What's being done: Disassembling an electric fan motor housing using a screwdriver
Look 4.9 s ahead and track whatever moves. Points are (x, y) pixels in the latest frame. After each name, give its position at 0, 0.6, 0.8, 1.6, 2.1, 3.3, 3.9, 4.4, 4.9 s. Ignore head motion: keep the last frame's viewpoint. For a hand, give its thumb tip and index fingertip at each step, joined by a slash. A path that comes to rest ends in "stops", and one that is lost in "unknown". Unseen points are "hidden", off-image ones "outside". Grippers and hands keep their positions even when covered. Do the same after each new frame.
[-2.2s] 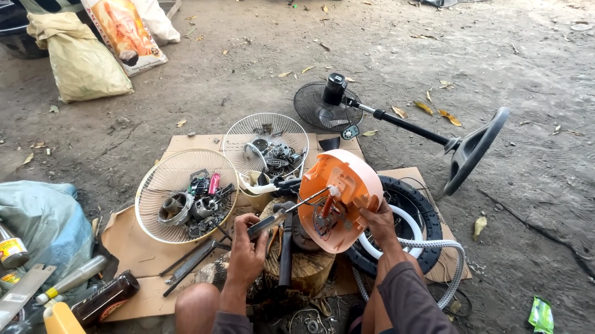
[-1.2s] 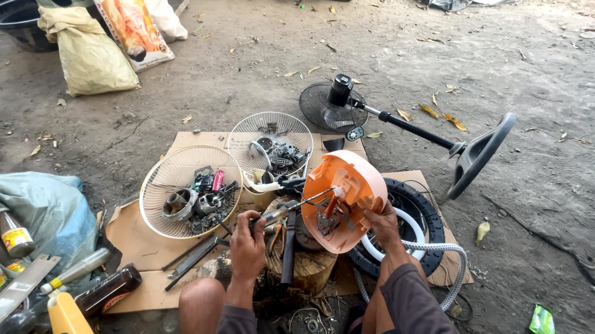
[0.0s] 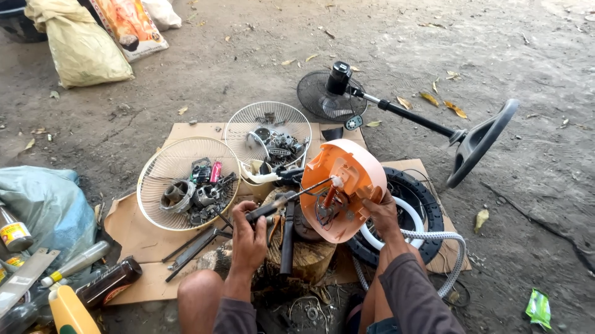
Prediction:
long black-handled screwdriver: (286, 199) (286, 202) (286, 201) (285, 202) (286, 202) (285, 203) (265, 188) (296, 175) (313, 172)
left hand: (264, 218)/(255, 207) (267, 221)/(258, 209) (261, 213)/(257, 209) (253, 208)/(254, 208) (259, 209)/(256, 209) (250, 208)/(261, 213) (266, 210)/(266, 196) (313, 185)/(309, 200) (327, 182)/(324, 181)
right hand: (361, 201)/(370, 189) (360, 201)/(370, 190) (361, 201)/(370, 189) (359, 202)/(369, 190) (360, 201)/(370, 190) (357, 201)/(367, 189) (354, 201)/(364, 189) (349, 205)/(359, 199) (348, 205)/(359, 198)

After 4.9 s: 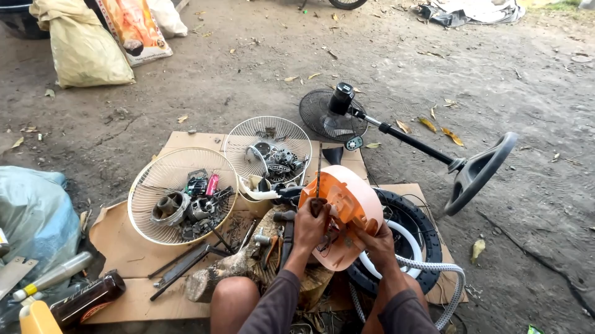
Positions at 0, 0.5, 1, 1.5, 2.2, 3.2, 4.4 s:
long black-handled screwdriver: (317, 193) (312, 194) (312, 192) (314, 194) (310, 196) (323, 197) (287, 221)
left hand: (332, 205)/(328, 203) (325, 205)/(323, 206) (327, 206)/(322, 207) (324, 206)/(322, 211) (318, 207)/(319, 214) (336, 218)/(326, 202) (310, 227)/(304, 223)
right hand: (352, 230)/(363, 224) (350, 230)/(361, 222) (351, 229)/(362, 219) (351, 230)/(363, 218) (350, 228)/(362, 218) (354, 228)/(366, 221) (356, 214)/(367, 212)

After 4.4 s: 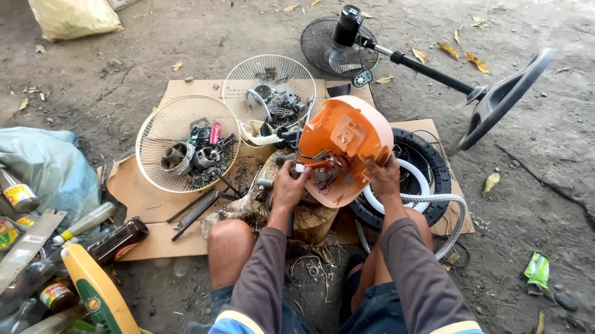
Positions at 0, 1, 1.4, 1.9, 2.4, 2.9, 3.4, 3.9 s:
long black-handled screwdriver: (288, 164) (292, 173) (298, 190) (312, 197) (319, 195) (325, 199) (325, 198) (326, 194)
left hand: (311, 169)/(305, 165) (290, 196)/(288, 180) (294, 208)/(289, 195) (301, 213)/(304, 197) (310, 206)/(313, 193) (322, 211)/(322, 198) (321, 212)/(322, 198) (320, 209)/(322, 193)
right hand: (358, 154)/(370, 151) (368, 157)/(379, 148) (375, 156)/(385, 147) (371, 159)/(381, 144) (366, 158)/(378, 142) (372, 157)/(382, 142) stops

